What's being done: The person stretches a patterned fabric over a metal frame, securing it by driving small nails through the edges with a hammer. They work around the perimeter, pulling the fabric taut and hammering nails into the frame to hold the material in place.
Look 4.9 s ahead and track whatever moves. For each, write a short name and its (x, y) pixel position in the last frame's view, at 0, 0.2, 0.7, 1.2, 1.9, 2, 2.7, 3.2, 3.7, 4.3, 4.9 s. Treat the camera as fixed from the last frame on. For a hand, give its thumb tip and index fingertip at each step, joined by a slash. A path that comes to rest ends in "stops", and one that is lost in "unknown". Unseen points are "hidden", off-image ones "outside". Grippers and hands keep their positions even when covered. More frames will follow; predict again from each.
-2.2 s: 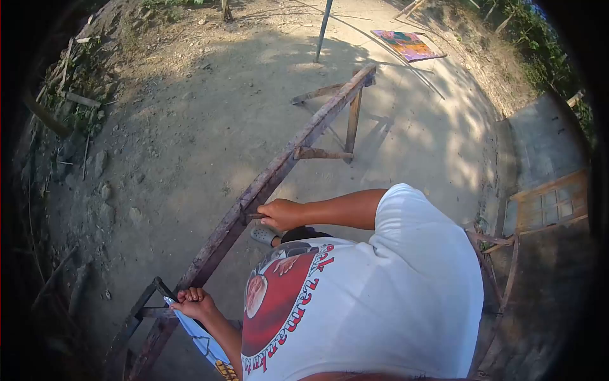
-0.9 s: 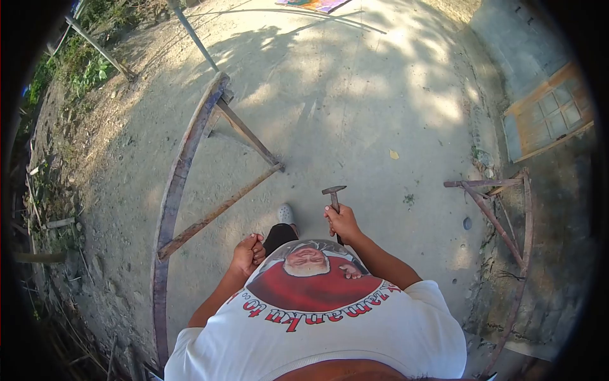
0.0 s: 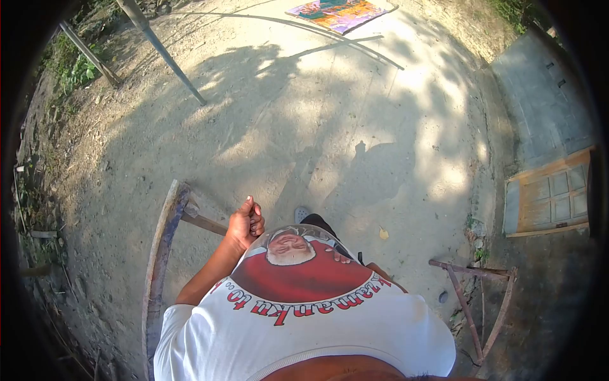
small hammer with dark handle: (374, 205) (383, 174) (269, 117) (264, 93) (150, 86) (141, 97) hidden hidden (96, 378) outside outside
left hand: (252, 195)/(257, 212) (238, 168)/(246, 182) (178, 136)/(188, 141) (138, 128)/(145, 127) (120, 131)/(125, 124) (116, 137)/(121, 129) (71, 244)/(72, 235) (87, 323)/(84, 314) (111, 360)/(105, 352) outside outside
right hand: (365, 265)/(366, 268) (376, 174)/(378, 178) (274, 118)/(278, 117) (270, 91)/(274, 94) (152, 88)/(155, 87) (142, 98)/(145, 97) (96, 155)/(98, 152) (72, 229)/(74, 227) (99, 380)/(100, 379) outside outside

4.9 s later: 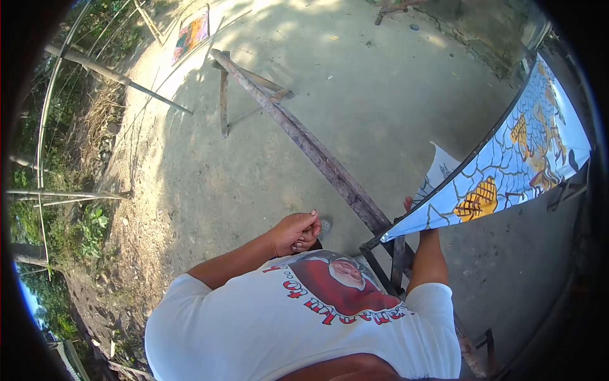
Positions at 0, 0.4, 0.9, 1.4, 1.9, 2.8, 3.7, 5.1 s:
small hammer with dark handle: (449, 247) (468, 231) (491, 288) (490, 298) (477, 323) (514, 315) (503, 357) hidden
blue patterned fabric with tree and yellow figures: (523, 152) (527, 146) (529, 160) (530, 172) (530, 175) (526, 176) (529, 194) (519, 191)
left hand: (314, 208)/(313, 231) (309, 211)/(312, 232) (392, 231)/(375, 243) (436, 296)/(436, 284) (482, 285)/(482, 284) (503, 327)/(493, 334) (497, 350)/(500, 340) (512, 356)/(506, 356)
right hand: (431, 196)/(421, 190) (465, 216)/(462, 207) (500, 278)/(509, 269) (504, 288)/(510, 270) (490, 311)/(490, 293) (515, 300)/(516, 291) (510, 348)/(513, 343) (503, 337)/(502, 330)

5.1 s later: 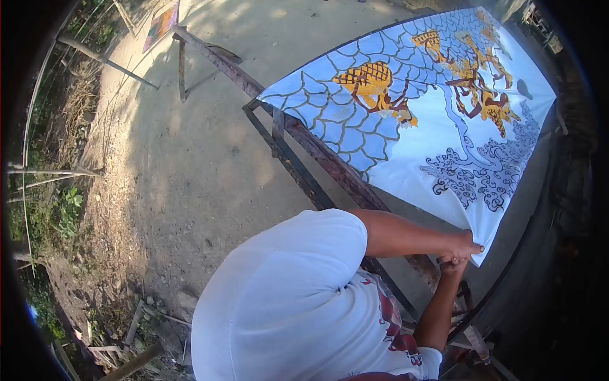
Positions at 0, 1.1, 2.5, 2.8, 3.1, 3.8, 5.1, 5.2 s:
small hammer with dark handle: hidden (478, 317) (479, 332) (480, 334) (493, 330) (466, 337) (469, 341) (471, 339)
blue patterned fabric with tree and yellow figures: (447, 100) (488, 172) (528, 255) (528, 276) (534, 295) (522, 254) (529, 281) (529, 281)
left hand: (479, 247)/(470, 251) (467, 280)/(459, 286) (477, 312)/(467, 316) (482, 320)/(471, 327) (489, 327)/(480, 331) (477, 317)/(475, 322) (474, 317)/(475, 316) (474, 318)/(475, 316)
right hand: (462, 242)/(458, 233) (479, 309)/(480, 308) (480, 325)/(480, 325) (480, 329)/(480, 329) (487, 332)/(487, 333) (468, 343)/(471, 338) stops

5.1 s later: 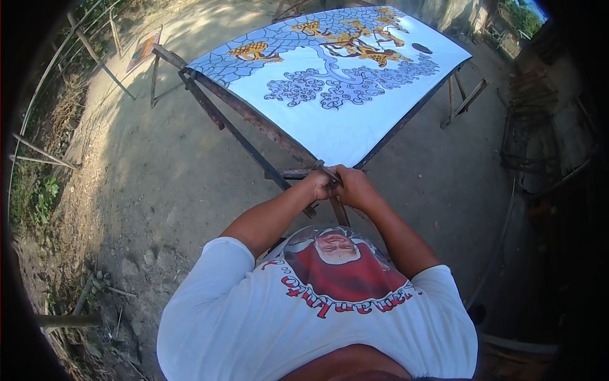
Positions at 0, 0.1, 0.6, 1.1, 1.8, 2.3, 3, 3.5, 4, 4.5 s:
small hammer with dark handle: (330, 175) (332, 173) (375, 159) (374, 176) (364, 180) (362, 180) (369, 180) (331, 166) (325, 167) (320, 168)
blue patterned fabric with tree and yellow figures: (333, 62) (334, 62) (342, 65) (335, 96) (333, 107) (333, 107) (339, 103) (339, 105) (339, 81) (348, 72)
left hand: (341, 165)/(347, 169) (342, 167)/(347, 169) (341, 166)/(343, 174) (338, 167)/(336, 172) (336, 179)/(337, 184) (335, 181)/(336, 185) (335, 187)/(337, 192) (336, 190)/(339, 195) (339, 191)/(342, 198) (340, 195)/(343, 201)
right hand: (339, 183)/(335, 172) (341, 181)/(337, 171) (368, 162)/(368, 160) (367, 167)/(369, 166) (356, 172)/(358, 172) (352, 172)/(355, 171) (360, 172)/(361, 169) (332, 174)/(333, 173) stops

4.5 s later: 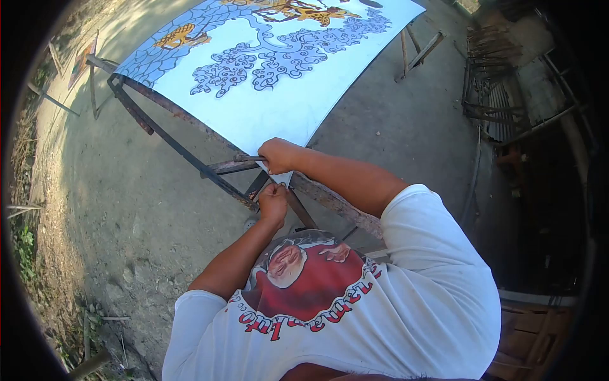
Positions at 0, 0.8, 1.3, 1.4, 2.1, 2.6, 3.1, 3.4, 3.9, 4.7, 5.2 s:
small hammer with dark handle: (255, 158) (282, 167) (287, 173) (292, 182) (286, 206) (285, 196) (284, 198) (286, 196) (291, 182) (267, 157) (262, 157)
blue patterned fabric with tree and yellow figures: (271, 43) (274, 67) (270, 47) (273, 45) stops
handful of small nails: hidden hidden hidden hidden hidden hidden hidden hidden (290, 198) (242, 231) (235, 243)
left hand: (284, 183)/(287, 188) (282, 181)/(287, 187) (282, 179)/(287, 184) (284, 178)/(288, 183) (290, 180)/(305, 182) (289, 178)/(303, 180) (286, 176)/(304, 174) (289, 177)/(305, 176) (288, 178)/(301, 178) (239, 206)/(245, 220) (229, 218)/(235, 229)
right hand: (272, 165)/(272, 161) (282, 172)/(290, 169) (288, 180)/(293, 176) (290, 191)/(294, 186) (298, 206)/(293, 198) (296, 200)/(290, 190) (301, 202)/(294, 195) (302, 200)/(291, 192) (299, 187)/(297, 180) (275, 166)/(276, 164) (274, 162)/(273, 160)

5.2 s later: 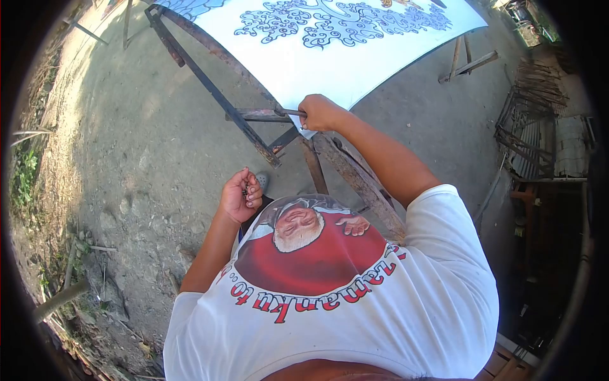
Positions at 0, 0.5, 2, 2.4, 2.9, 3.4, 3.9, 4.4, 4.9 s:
small hammer with dark handle: (296, 112) (295, 109) (288, 172) (256, 186) (273, 221) (352, 298) (400, 349) (439, 318) hidden
handful of small nails: (245, 193) (248, 183) (276, 173) (251, 189) (263, 223) (324, 283) (378, 325) (431, 304) hidden
left hand: (245, 166)/(249, 180) (250, 155)/(253, 171) (274, 144)/(298, 151) (257, 161)/(270, 172) (281, 204)/(289, 218) (343, 269)/(346, 282) (395, 315)/(389, 324) (442, 301)/(441, 303) (477, 256)/(475, 262)
right hand: (307, 121)/(306, 119) (309, 123)/(306, 120) (293, 174)/(291, 162) (267, 194)/(263, 180) (273, 236)/(279, 229) (345, 305)/(348, 302) (396, 346)/(397, 344) (434, 316)/(435, 314) (417, 312)/(415, 315)

